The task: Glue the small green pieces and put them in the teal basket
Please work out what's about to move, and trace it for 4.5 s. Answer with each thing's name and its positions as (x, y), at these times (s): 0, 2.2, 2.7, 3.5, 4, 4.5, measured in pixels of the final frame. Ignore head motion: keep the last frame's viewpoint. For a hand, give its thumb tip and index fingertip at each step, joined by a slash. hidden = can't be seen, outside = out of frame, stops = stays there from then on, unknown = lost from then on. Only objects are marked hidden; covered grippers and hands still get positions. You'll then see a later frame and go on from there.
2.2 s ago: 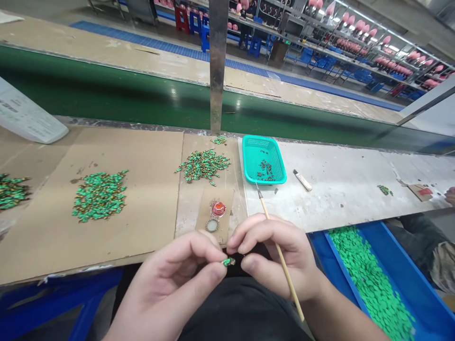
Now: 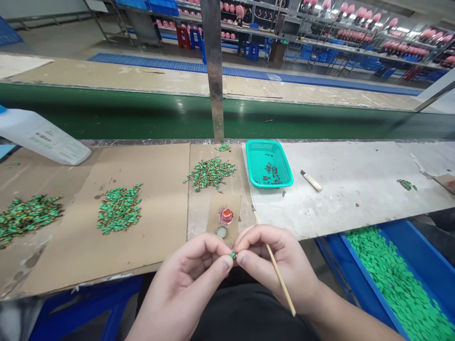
thin wooden glue brush: (273, 260) hidden hidden (278, 225) (277, 224) (276, 206)
left hand: (236, 254)/(233, 268) (151, 187)/(144, 179) (158, 199)/(155, 193) (184, 237)/(178, 234) (185, 232)/(178, 234) (188, 234)/(186, 231)

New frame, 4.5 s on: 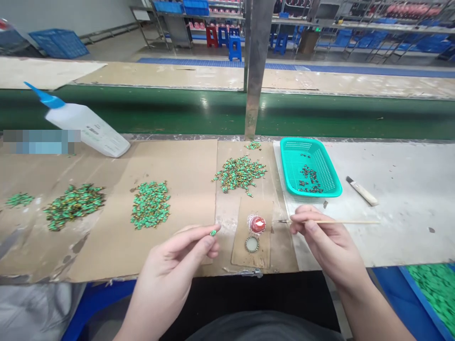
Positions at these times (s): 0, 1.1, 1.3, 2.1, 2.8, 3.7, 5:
thin wooden glue brush: (327, 222) (298, 214) (301, 215) (311, 239) (314, 240) (316, 243) (322, 249)
small green piece: (213, 232) (237, 243) (240, 244) (252, 257) (253, 261) (253, 264) (254, 267)
left hand: (218, 242)/(215, 237) (235, 240)/(231, 252) (239, 240)/(233, 253) (255, 251)/(252, 264) (255, 258)/(252, 267) (255, 261)/(251, 270) (255, 262)/(250, 274)
right hand: (302, 220)/(291, 220) (280, 213)/(285, 218) (284, 214)/(290, 219) (287, 251)/(299, 248) (285, 250)/(297, 252) (286, 251)/(299, 254) (282, 262)/(295, 264)

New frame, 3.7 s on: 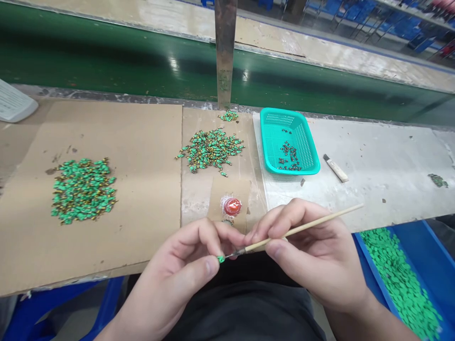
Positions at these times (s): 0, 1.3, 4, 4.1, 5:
thin wooden glue brush: (295, 231) (300, 237) (293, 143) (314, 157) (305, 270)
small green piece: (221, 259) (223, 260) hidden hidden (250, 280)
right hand: (260, 242)/(275, 245) (255, 255)/(270, 258) (278, 147)/(277, 149) (280, 157)/(279, 163) (251, 291)/(259, 299)

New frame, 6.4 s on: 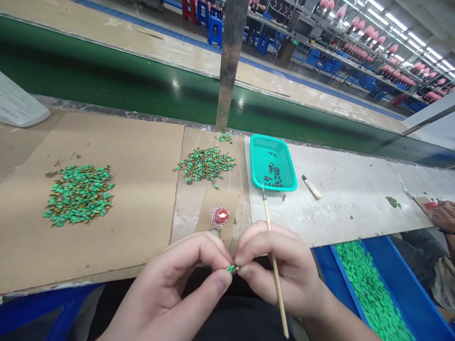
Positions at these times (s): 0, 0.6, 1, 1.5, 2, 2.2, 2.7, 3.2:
left hand: (230, 264)/(229, 283) (218, 266)/(223, 279) (225, 256)/(224, 276) (223, 268)/(227, 281) stops
right hand: (233, 270)/(236, 276) (235, 264)/(239, 274) (233, 260)/(239, 266) (233, 266)/(239, 278) (234, 266)/(234, 274) (233, 267)/(234, 275) stops

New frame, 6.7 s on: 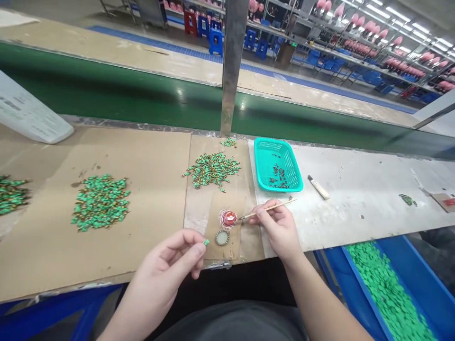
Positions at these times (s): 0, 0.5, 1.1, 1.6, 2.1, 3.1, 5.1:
thin wooden glue brush: (267, 209) (264, 211) (275, 232) (273, 238) (274, 238) (283, 241) (280, 171)
small green piece: (207, 242) (208, 243) (216, 254) (218, 261) (219, 262) (221, 263) hidden
left hand: (210, 247)/(202, 251) (210, 242)/(203, 253) (220, 247)/(215, 260) (220, 257)/(218, 266) (220, 259)/(217, 269) (223, 259)/(217, 270) unknown
right hand: (255, 208)/(260, 215) (253, 209)/(257, 214) (263, 238)/(268, 234) (255, 250)/(260, 244) (253, 250)/(258, 245) (248, 260)/(251, 256) (269, 177)/(267, 177)

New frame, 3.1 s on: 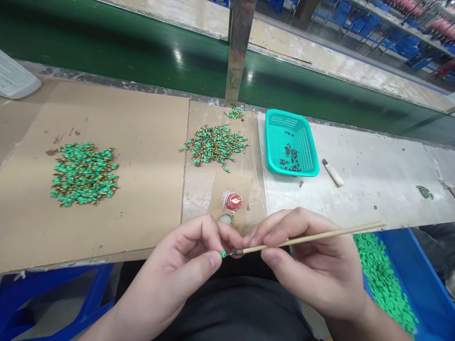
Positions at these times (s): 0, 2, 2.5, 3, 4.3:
thin wooden glue brush: (306, 239) (291, 152) (296, 151) (333, 208) (346, 281)
small green piece: (223, 254) hidden hidden (242, 242) (267, 265)
tiny brown part: hidden hidden hidden (286, 210) (279, 272)
right hand: (257, 256)/(263, 256) (278, 157)/(275, 157) (277, 156)/(280, 156) (285, 210)/(288, 211) (275, 271)/(278, 288)

